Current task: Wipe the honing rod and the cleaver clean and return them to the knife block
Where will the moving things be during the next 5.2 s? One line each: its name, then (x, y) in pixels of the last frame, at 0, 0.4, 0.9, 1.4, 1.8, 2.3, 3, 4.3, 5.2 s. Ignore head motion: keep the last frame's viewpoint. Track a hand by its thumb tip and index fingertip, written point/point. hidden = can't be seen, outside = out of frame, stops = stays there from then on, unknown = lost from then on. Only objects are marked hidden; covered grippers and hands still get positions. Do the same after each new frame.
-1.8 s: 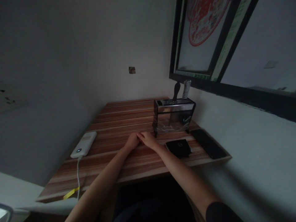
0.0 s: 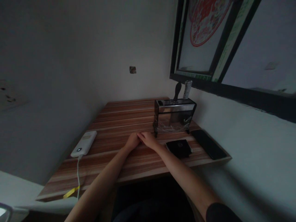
metal knife block with knives: (175, 115) (175, 115) (175, 115) (175, 115) (175, 115) (175, 115) (175, 115) (127, 111) (115, 118)
left hand: (144, 137)/(144, 136) (139, 138)/(144, 138) (140, 138)/(145, 138) (141, 137)/(145, 134) (142, 130)/(145, 129) (150, 121)/(149, 116) (161, 117)/(159, 105) (109, 109)/(112, 102) (96, 118)/(100, 111)
right hand: (136, 133)/(139, 141) (136, 133)/(140, 142) (137, 133)/(139, 142) (136, 136)/(139, 141) (152, 135)/(154, 139) (196, 115)/(198, 107) (192, 112)/(187, 108) (143, 106)/(141, 98) (130, 114)/(129, 104)

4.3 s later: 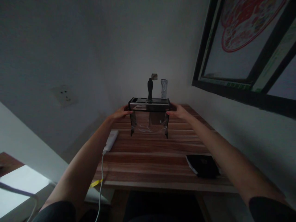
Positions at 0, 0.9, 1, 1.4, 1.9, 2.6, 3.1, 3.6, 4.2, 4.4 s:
metal knife block with knives: (149, 116) (137, 121) (135, 121) stops
folded black cloth: (203, 166) (203, 166) (203, 166) (203, 166) (203, 166) (203, 166) (203, 166) (206, 166) (188, 156) (164, 152)
left hand: (134, 112)/(136, 106) (122, 119)/(125, 113) (121, 119)/(124, 113) (119, 121)/(121, 114) (118, 121)/(120, 116) (118, 121)/(120, 114) (133, 126)/(134, 124) (193, 158)/(193, 152) (175, 151)/(177, 146) (154, 144)/(155, 140)
right hand: (165, 113)/(164, 104) (152, 119)/(150, 109) (151, 119)/(149, 110) (148, 119)/(146, 109) (147, 120)/(147, 109) (148, 121)/(149, 109) (194, 136)/(191, 134) (208, 158)/(204, 153) (193, 150)/(193, 147) (168, 150)/(168, 143)

